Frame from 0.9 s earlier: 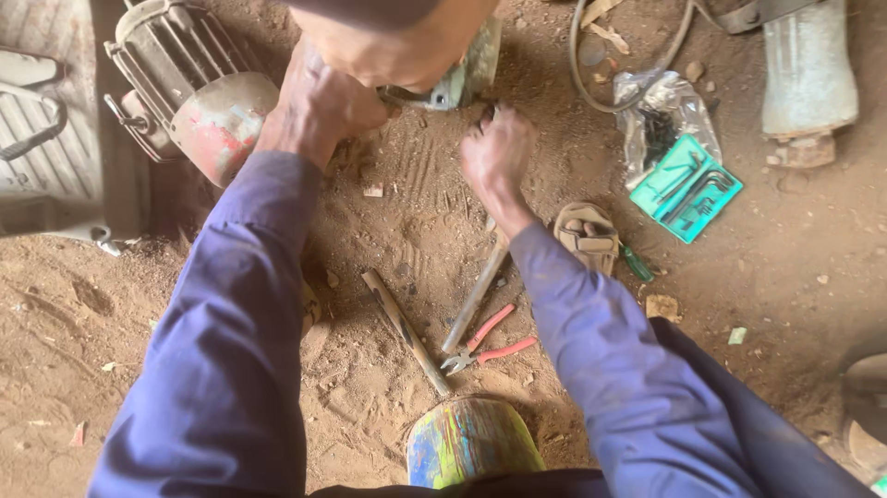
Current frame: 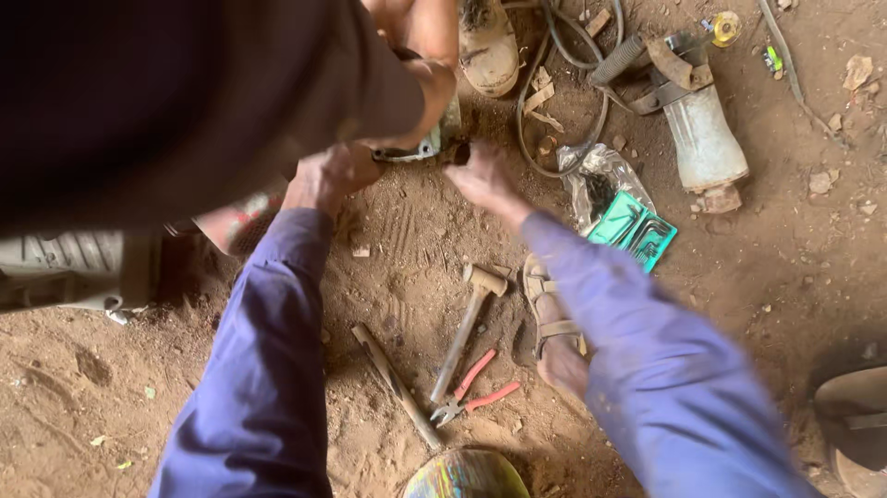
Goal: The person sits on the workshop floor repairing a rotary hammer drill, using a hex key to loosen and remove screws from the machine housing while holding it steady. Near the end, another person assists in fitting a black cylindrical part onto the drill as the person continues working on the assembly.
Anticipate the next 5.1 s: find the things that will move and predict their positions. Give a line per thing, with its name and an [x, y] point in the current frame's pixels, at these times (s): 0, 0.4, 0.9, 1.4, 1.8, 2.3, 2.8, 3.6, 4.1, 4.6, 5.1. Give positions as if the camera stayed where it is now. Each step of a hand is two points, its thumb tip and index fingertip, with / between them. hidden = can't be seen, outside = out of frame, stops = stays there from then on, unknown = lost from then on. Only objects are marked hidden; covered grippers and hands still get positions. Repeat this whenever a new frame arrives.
metal pipe: [396, 386] [396, 386] [396, 386] [394, 383] [445, 325] [516, 288] [495, 236] [479, 211] [501, 274] [481, 274] [481, 274]
grey-green hammer drill housing: [420, 136] [422, 149] [428, 146] [420, 130] [413, 118] [419, 119] [422, 131] [427, 126] [426, 119] [422, 118] [393, 112]
left hand: [359, 177]/[358, 166] [334, 175]/[335, 167] [384, 147]/[386, 154] unknown
right hand: [459, 163]/[467, 158] [497, 116]/[507, 88] [480, 177]/[493, 170] [395, 391]/[402, 386] [450, 334]/[447, 327] [516, 286]/[508, 292] [483, 232]/[483, 233] [466, 204]/[478, 210] [489, 278]/[500, 280] [485, 147]/[492, 167] [451, 126]/[439, 132]

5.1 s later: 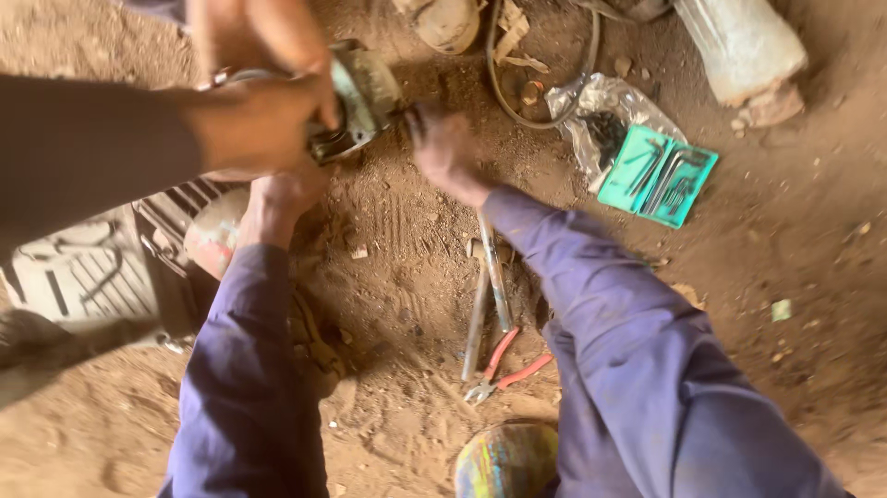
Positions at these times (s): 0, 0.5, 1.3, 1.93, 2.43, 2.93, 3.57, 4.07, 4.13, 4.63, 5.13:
grey-green hammer drill housing: [351, 102] [330, 104] [322, 89] [319, 90] [319, 89] [326, 77] [328, 89] [328, 85] [331, 88] [342, 74] [345, 75]
left hand: [325, 134]/[305, 119] [311, 175]/[282, 172] [311, 158]/[269, 113] [304, 166]/[280, 192] [313, 167]/[286, 187] [279, 122]/[268, 135] [315, 164]/[284, 163] [308, 162]/[274, 156] [309, 161]/[275, 153] [274, 111]/[277, 82] [300, 101]/[286, 84]
right hand: [405, 105]/[399, 113] [407, 131]/[392, 114] [426, 97]/[420, 91] [409, 93]/[395, 86] [389, 51]/[392, 66] [392, 68]/[395, 76] [389, 67]/[407, 77] [383, 67]/[363, 30] [379, 67]/[360, 49] [407, 76]/[414, 97] [434, 133]/[443, 133]

